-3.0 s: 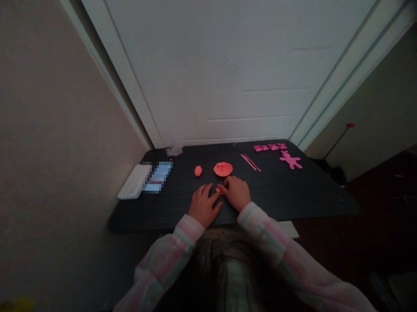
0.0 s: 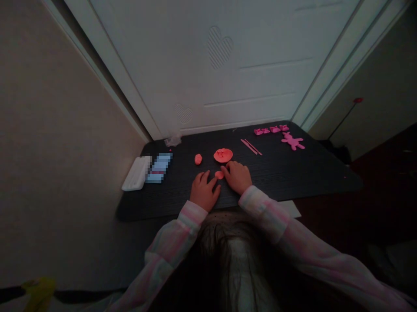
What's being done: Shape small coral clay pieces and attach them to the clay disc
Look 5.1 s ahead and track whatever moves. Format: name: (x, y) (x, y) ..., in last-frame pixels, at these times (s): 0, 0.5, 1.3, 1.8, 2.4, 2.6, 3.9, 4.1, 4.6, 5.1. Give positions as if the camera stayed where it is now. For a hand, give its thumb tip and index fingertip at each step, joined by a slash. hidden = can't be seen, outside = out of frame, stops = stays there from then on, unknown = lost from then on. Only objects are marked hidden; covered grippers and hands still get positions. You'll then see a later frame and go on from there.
small coral clay piece: (219, 175) (219, 175) (219, 177) (225, 190) (229, 193) (228, 193) (226, 195) stops
left hand: (219, 186)/(217, 177) (215, 183)/(214, 176) (216, 177)/(218, 175) (218, 190)/(219, 180) (223, 206)/(227, 198) (224, 205)/(226, 198) (223, 202)/(227, 193) (222, 202)/(226, 193) (221, 199)/(226, 194) (223, 201)/(225, 196)
right hand: (222, 168)/(226, 170) (222, 171)/(222, 170) (224, 177)/(225, 175) (235, 198)/(226, 192) (236, 203)/(231, 197) (235, 202)/(232, 196) (233, 202)/(229, 191) (232, 201)/(225, 193) stops

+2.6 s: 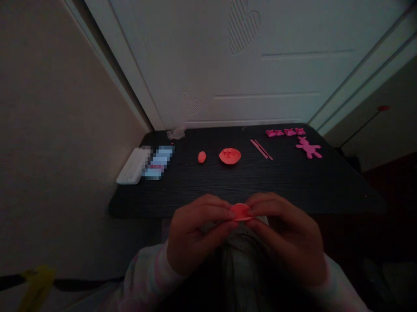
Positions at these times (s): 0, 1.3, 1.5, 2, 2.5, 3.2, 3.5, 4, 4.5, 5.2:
small coral clay piece: (240, 211) (238, 213) (237, 213) (237, 214) (236, 215) (235, 211) (235, 211) (228, 192) (224, 185) (226, 187)
left hand: (233, 226)/(239, 220) (232, 220)/(240, 212) (231, 220)/(239, 212) (230, 217)/(238, 214) (232, 220)/(237, 216) (225, 215)/(229, 210) (225, 214)/(229, 209) (223, 197)/(225, 190) (220, 188)/(221, 184) (222, 191)/(223, 189)
right hand: (248, 224)/(247, 218) (244, 221)/(243, 211) (243, 220)/(238, 213) (240, 223)/(236, 214) (241, 221)/(235, 215) (243, 216)/(240, 212) (244, 217)/(243, 214) (235, 198)/(234, 197) (228, 189)/(229, 190) (227, 189)/(228, 191)

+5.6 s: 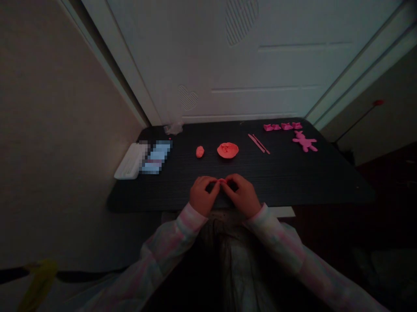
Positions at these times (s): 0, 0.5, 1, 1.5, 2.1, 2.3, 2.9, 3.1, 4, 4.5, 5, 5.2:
small coral clay piece: (222, 180) (222, 177) (221, 175) (221, 175) (224, 182) (226, 189) (228, 193) (229, 192) (229, 191) (230, 191) (229, 192) (227, 193)
left hand: (219, 183)/(219, 183) (219, 181)/(219, 180) (219, 177)/(221, 175) (221, 178)/(221, 174) (221, 187)/(222, 179) (224, 194)/(226, 185) (222, 198)/(225, 188) (222, 199)/(230, 194) (223, 200)/(231, 192) (222, 201)/(229, 195) (220, 195)/(225, 188) (222, 191)/(225, 190)
right hand: (223, 184)/(223, 184) (224, 180)/(222, 180) (223, 178)/(220, 178) (223, 178)/(220, 176) (230, 189)/(225, 183) (232, 194)/(230, 188) (234, 199)/(230, 192) (233, 199)/(229, 191) (233, 198)/(230, 193) (233, 196)/(228, 189) stops

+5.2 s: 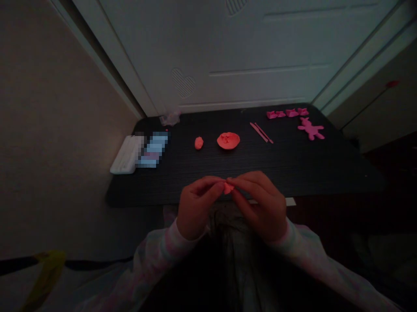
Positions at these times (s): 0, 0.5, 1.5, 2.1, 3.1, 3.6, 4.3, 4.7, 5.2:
left hand: (223, 185)/(226, 183) (226, 185)/(226, 184) (216, 176)/(217, 180) (224, 182)/(224, 176) (222, 187)/(225, 179) (223, 189)/(229, 181) (223, 187)/(226, 181) (224, 188)/(226, 182) (224, 183)/(224, 179)
right hand: (234, 191)/(227, 184) (233, 192)/(226, 188) (224, 191)/(222, 185) (230, 188)/(227, 181) (235, 186)/(228, 183) (234, 186)/(228, 185) (237, 181)/(229, 185) (231, 184)/(229, 184) (231, 188)/(228, 182)

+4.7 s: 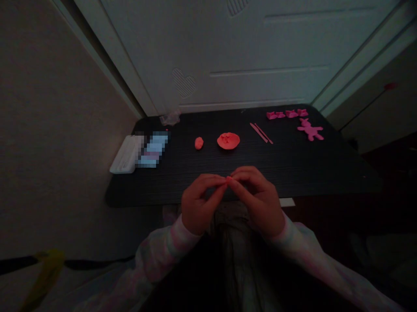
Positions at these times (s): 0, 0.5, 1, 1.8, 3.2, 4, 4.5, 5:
small coral clay piece: (228, 180) (227, 180) (227, 179) (229, 180) (225, 186) (231, 189) (227, 184) (229, 184)
right hand: (231, 184)/(229, 184) (231, 188)/(228, 182) (234, 185)/(227, 183) (230, 185)/(229, 184) (230, 188)/(226, 184) (229, 187)/(231, 188) (229, 192)/(226, 188) (230, 191)/(228, 187)

